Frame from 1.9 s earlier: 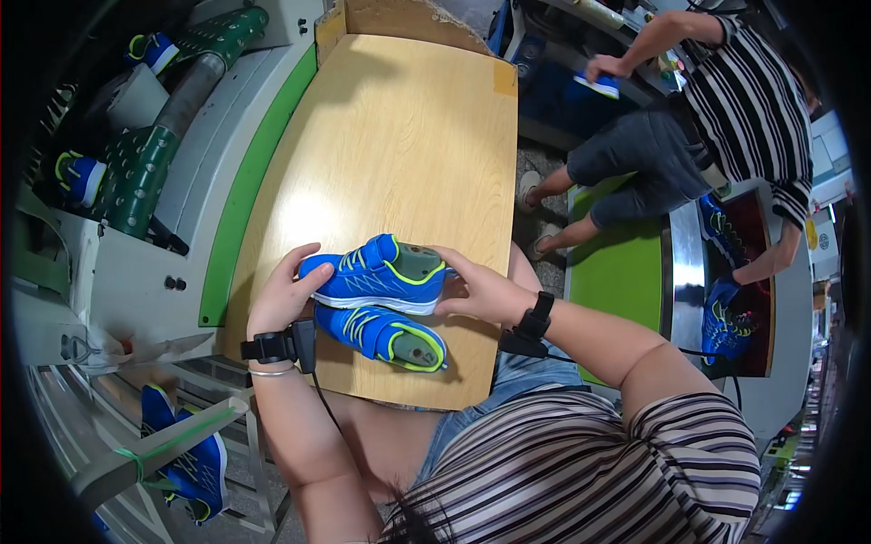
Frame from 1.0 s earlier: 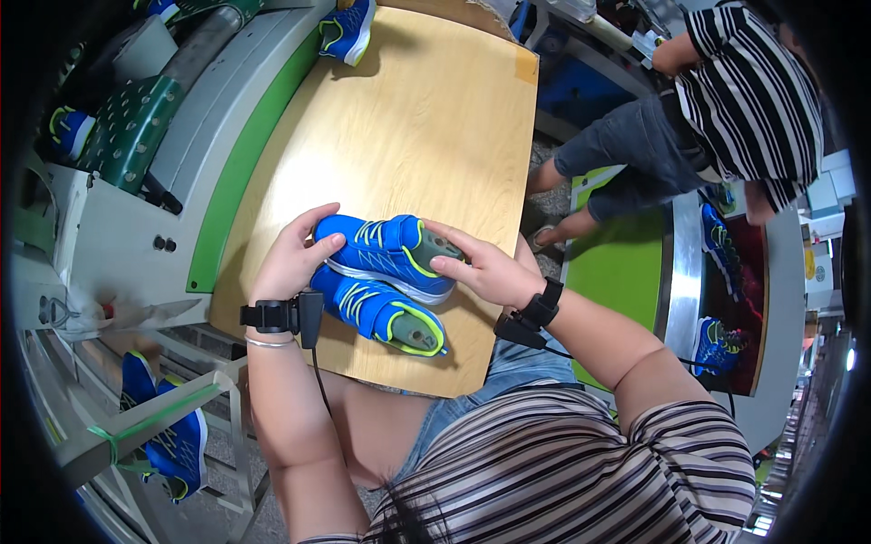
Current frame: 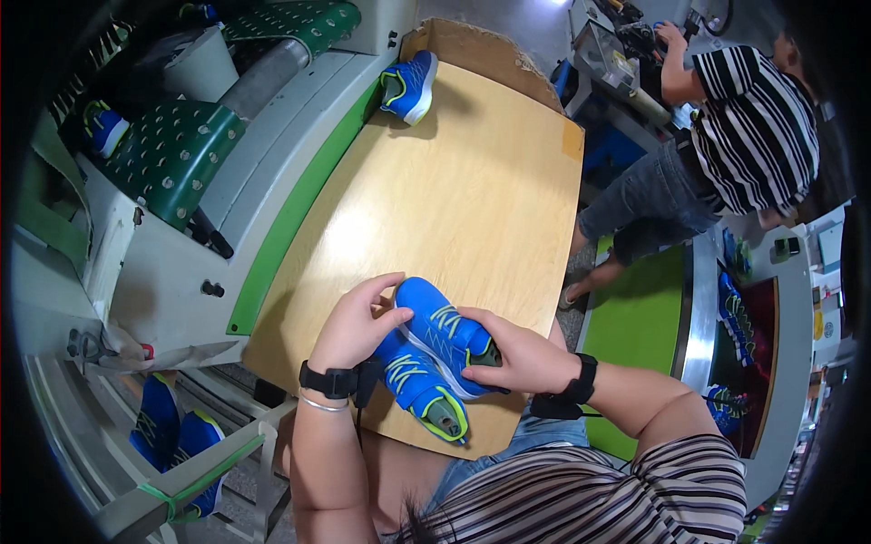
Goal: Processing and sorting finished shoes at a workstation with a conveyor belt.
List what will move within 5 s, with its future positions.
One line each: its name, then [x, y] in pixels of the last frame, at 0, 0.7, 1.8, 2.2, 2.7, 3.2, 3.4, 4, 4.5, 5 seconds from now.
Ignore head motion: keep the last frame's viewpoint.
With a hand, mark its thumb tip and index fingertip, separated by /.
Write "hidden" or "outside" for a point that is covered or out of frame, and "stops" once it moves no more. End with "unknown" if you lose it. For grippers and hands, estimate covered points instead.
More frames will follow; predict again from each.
blue sneaker with lime trim: [446, 335] [478, 363] [478, 363] [470, 352] [401, 73] [252, 6] stops
blue sneaker with lime trim: [410, 87] [406, 81] [337, 242] [189, 160] [116, 142] stops
blue sneaker with lime trim: hidden hidden [388, 128] [388, 128] [388, 128] [388, 128] [405, 136] [526, 274] [450, 330] [459, 346]
left hand: [411, 316]/[402, 283] [385, 301]/[370, 277] [361, 297]/[389, 258] [203, 197]/[246, 151] [316, 269]/[333, 245] [327, 268]/[336, 246] [322, 266]/[331, 245] [343, 267]/[349, 248] [337, 272]/[345, 255] [353, 280]/[361, 263]
right hand: [468, 374]/[464, 319] [401, 122]/[388, 89] [411, 352]/[409, 234] [486, 410]/[496, 336] [449, 83]/[475, 45] [338, 67]/[356, 14] [433, 171]/[437, 124] [522, 292]/[532, 263] [451, 368]/[460, 317] [460, 332]/[460, 300]

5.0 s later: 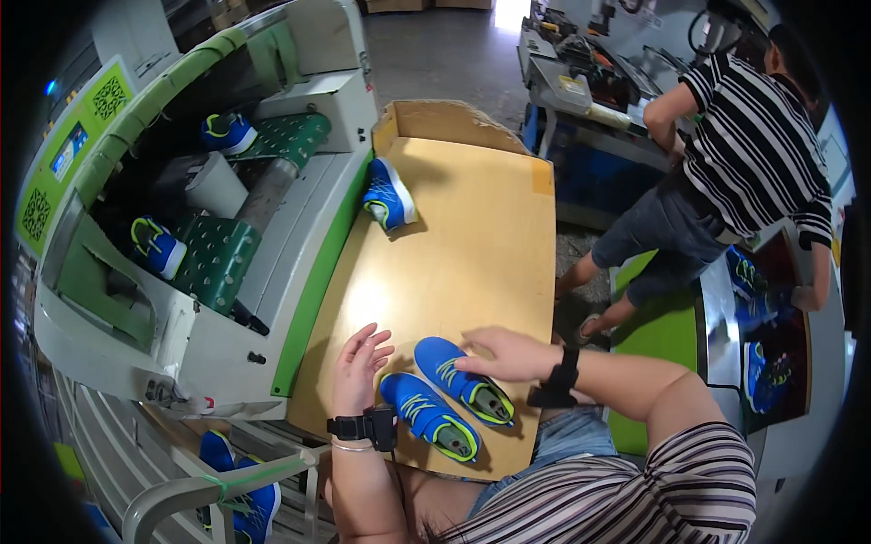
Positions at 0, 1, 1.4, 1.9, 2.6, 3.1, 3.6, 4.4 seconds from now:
blue sneaker with lime trim: [388, 194] [476, 281] [494, 347] stops
blue sneaker with lime trim: hidden hidden hidden hidden [401, 221] [400, 242] [390, 309] [253, 234]
left hand: [369, 342]/[374, 327] [367, 336]/[372, 324] [377, 338]/[381, 327] [379, 339]/[382, 327] [387, 340]/[392, 329] [381, 332]/[388, 320] [322, 338]/[404, 332] [297, 278]/[303, 258]
right hand: [461, 369]/[461, 344] [493, 308]/[496, 258] [499, 377]/[507, 333] [501, 376]/[508, 332] [511, 374]/[521, 337] [433, 248]/[434, 199] [434, 299]/[408, 259] [508, 389]/[514, 334]

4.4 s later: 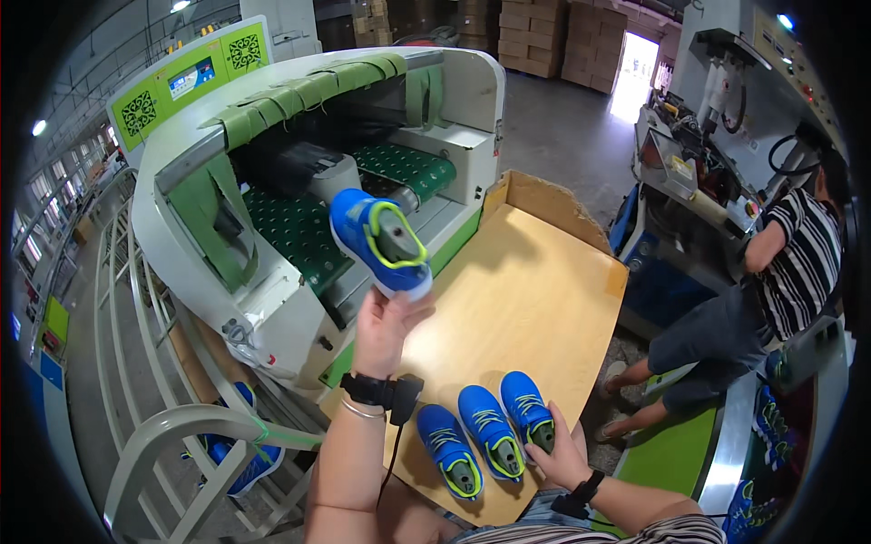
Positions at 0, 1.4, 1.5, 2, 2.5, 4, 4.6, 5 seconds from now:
blue sneaker with lime trim: [490, 431] [490, 431] [490, 431] [490, 431] [490, 431] [404, 158] [368, 166] [368, 166]
blue sneaker with lime trim: [528, 412] [333, 157] stops
blue sneaker with lime trim: [380, 243] [280, 226] stops
blue sneaker with lime trim: hidden [465, 264] [465, 264] [464, 269] [479, 295] [298, 241] stops
blue sneaker with lime trim: hidden hidden hidden hidden hidden [432, 306] [463, 324] [488, 339]
left hand: [399, 292]/[406, 278] [413, 349]/[421, 341] [412, 351]/[420, 343] [413, 350]/[422, 345] [432, 347]/[428, 328] [362, 342]/[359, 301] [366, 340]/[356, 309] [401, 342]/[386, 315]
right hand: [525, 450]/[549, 405] [460, 297]/[461, 273] [467, 337]/[466, 310] [441, 266]/[454, 257] [481, 302]/[504, 279] [436, 158]/[446, 139] [459, 366]/[480, 317] [482, 362]/[512, 330]

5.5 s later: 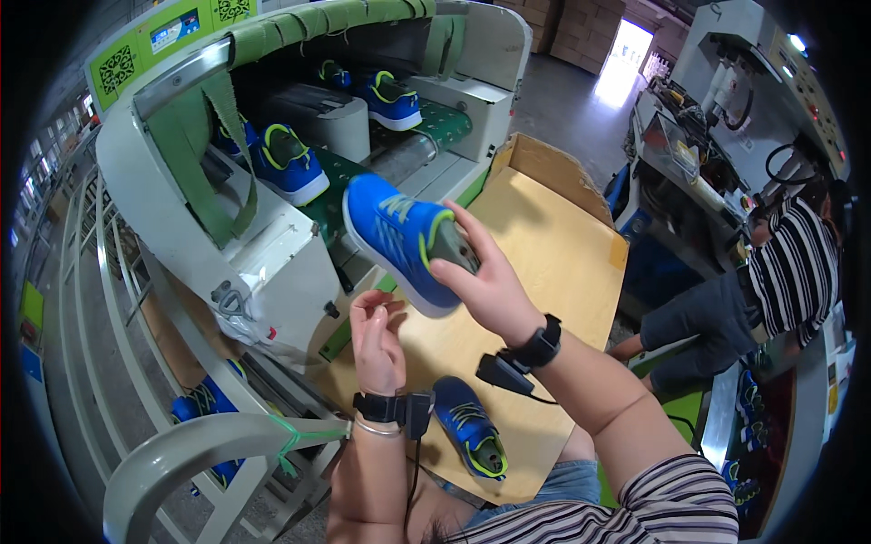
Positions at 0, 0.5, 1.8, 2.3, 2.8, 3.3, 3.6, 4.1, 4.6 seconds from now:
blue sneaker with lime trim: [406, 241] [363, 218] [270, 144] stops
blue sneaker with lime trim: hidden hidden [489, 241] [515, 231] [514, 381] [510, 381] [513, 384] [510, 384] [487, 370]
left hand: [382, 311]/[381, 289] [358, 313]/[372, 271] [382, 295]/[378, 259] [394, 299]/[391, 268] [381, 301]/[384, 273] [388, 300]/[390, 273] [398, 302]/[397, 277] [397, 313]/[395, 293] [421, 313]/[417, 296]
right hand: [434, 268]/[446, 206] [465, 439]/[473, 361] [469, 146]/[478, 125] [519, 266]/[523, 220] [525, 411]/[530, 374] [502, 403]/[513, 370] [505, 403]/[516, 373] [515, 409]/[523, 381] [496, 393]/[503, 363]

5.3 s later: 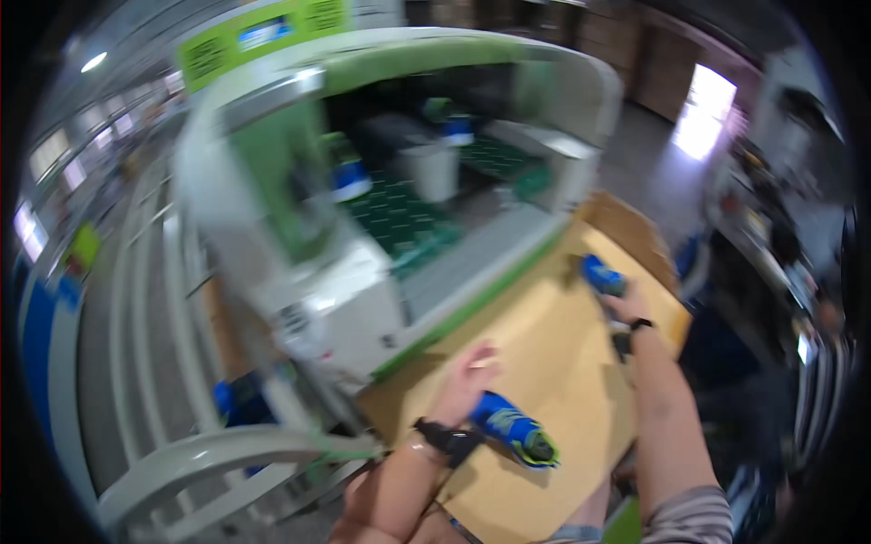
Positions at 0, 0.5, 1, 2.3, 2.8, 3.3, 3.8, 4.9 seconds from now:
blue sneaker with lime trim: [604, 279] [593, 425] [590, 436] hidden [587, 425] [562, 432] stops
blue sneaker with lime trim: hidden hidden hidden [717, 416] [717, 416] [624, 325] [629, 326] [617, 425]
left hand: [494, 366]/[489, 344] [526, 412]/[532, 375] [518, 403]/[530, 379] [514, 400]/[525, 377] [515, 409]/[525, 383] [527, 411]/[530, 386] [536, 428]/[546, 392] [540, 442]/[551, 406]
right hand: [603, 299]/[624, 282] [536, 433]/[556, 412] [534, 426]/[564, 386] unknown

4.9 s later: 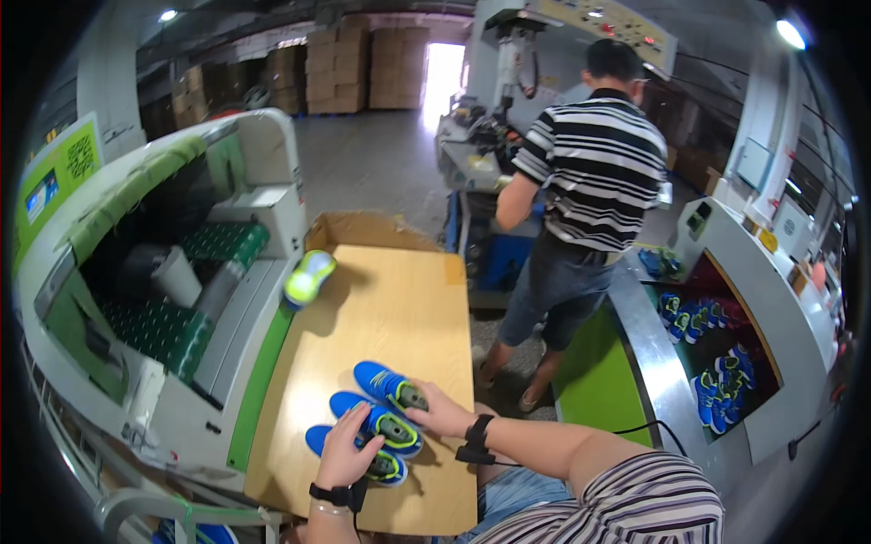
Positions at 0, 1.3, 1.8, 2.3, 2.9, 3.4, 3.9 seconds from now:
blue sneaker with lime trim: [391, 389] [365, 400] stops
blue sneaker with lime trim: [309, 279] [309, 279] [365, 314] [402, 367] [387, 378] [390, 379] [400, 378]
left hand: [382, 441]/[367, 410] [379, 443]/[369, 415] [376, 441]/[368, 413] [384, 445]/[363, 412] [438, 460]/[427, 429] [441, 458]/[430, 426] [315, 410]/[323, 397]
right hand: [408, 413]/[410, 378] [370, 352]/[361, 323] [395, 335]/[403, 304] [426, 393]/[424, 362] [408, 404]/[411, 372] [413, 402]/[415, 369] [397, 363]/[404, 344]

